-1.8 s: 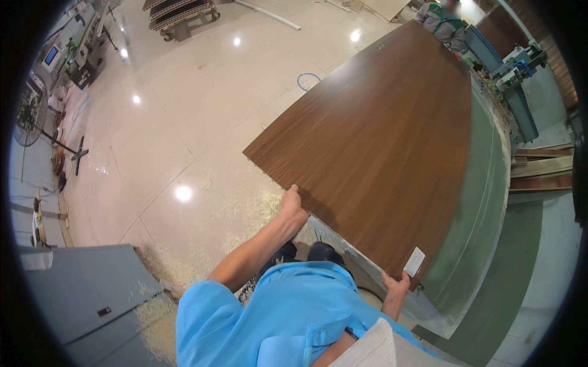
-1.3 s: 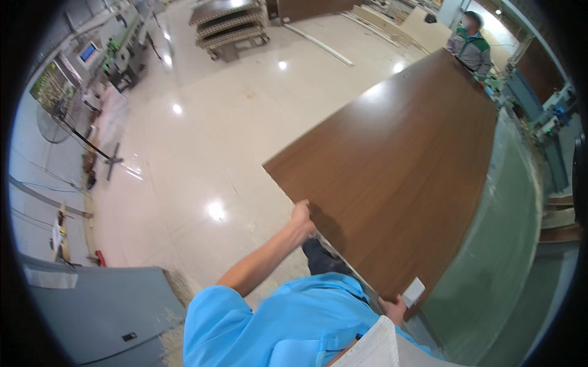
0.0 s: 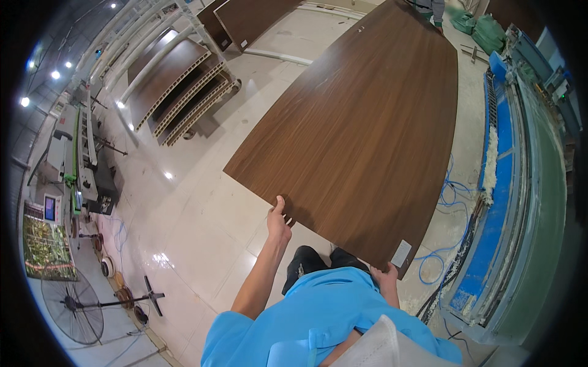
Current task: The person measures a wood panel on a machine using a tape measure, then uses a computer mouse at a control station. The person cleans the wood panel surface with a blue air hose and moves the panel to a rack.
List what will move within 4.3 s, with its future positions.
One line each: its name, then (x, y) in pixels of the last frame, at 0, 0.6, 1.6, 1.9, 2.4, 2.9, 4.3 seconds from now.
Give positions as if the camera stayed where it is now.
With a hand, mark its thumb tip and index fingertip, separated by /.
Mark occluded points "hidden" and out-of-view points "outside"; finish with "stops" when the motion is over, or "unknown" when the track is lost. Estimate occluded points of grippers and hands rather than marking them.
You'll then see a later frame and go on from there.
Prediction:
large brown wood panel: (367, 133) (341, 71) (312, 31) (308, 25) (309, 10) (301, 4) (267, 4)
left hand: (280, 195)/(284, 203) (266, 101)/(268, 110) (247, 47)/(255, 60) (239, 40)/(252, 46) (255, 27)/(266, 33) (258, 12)/(264, 20) (235, 15)/(235, 12)
right hand: (380, 263)/(381, 259) (362, 188)/(358, 185) (316, 112)/(315, 111) (312, 98)/(311, 99) (312, 68)/(312, 69) (304, 54)/(304, 55) (270, 51)/(269, 54)

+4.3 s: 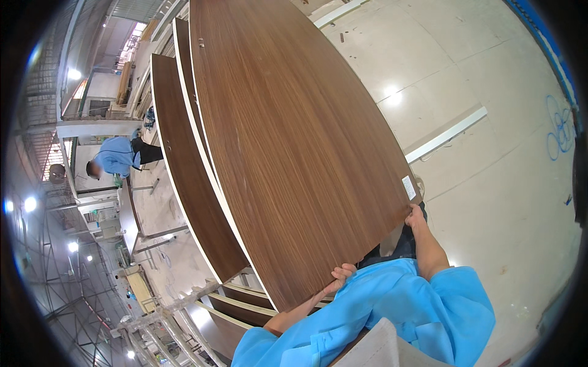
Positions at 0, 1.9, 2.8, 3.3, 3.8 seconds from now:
large brown wood panel: (294, 147) (282, 182) (310, 183) (316, 113) (316, 113)
left hand: (343, 257)/(347, 262) (338, 289)/(347, 291) (368, 253)/(375, 257) (355, 277)/(365, 270) (404, 196)/(402, 207)
right hand: (411, 203)/(407, 205) (376, 227)/(370, 230) (380, 212)/(375, 217) (406, 198)/(406, 195) (489, 242)/(484, 243)

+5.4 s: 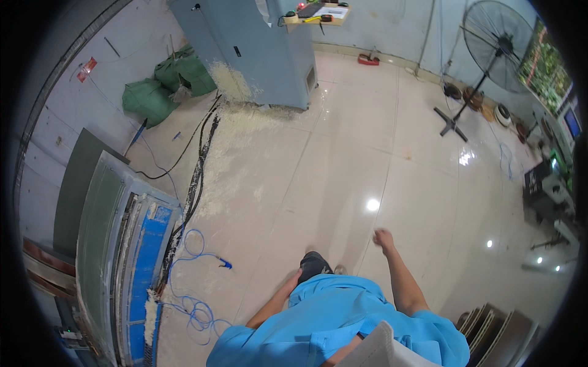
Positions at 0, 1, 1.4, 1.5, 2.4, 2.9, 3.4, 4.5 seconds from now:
black and orange tape measure: (290, 17) (303, 56) (309, 77) (329, 123) (434, 328) outside outside outside
left hand: (303, 268)/(302, 271) (305, 164)/(307, 167) (320, 119)/(308, 125) (334, 140)/(320, 148) (450, 321)/(445, 317) (519, 287)/(514, 291) (462, 315)/(454, 315) (449, 350)/(442, 346)
right hand: (376, 235)/(376, 237) (324, 22)/(323, 20) (292, 73)/(294, 85) (301, 127)/(313, 139) (424, 317)/(419, 322) outside outside outside

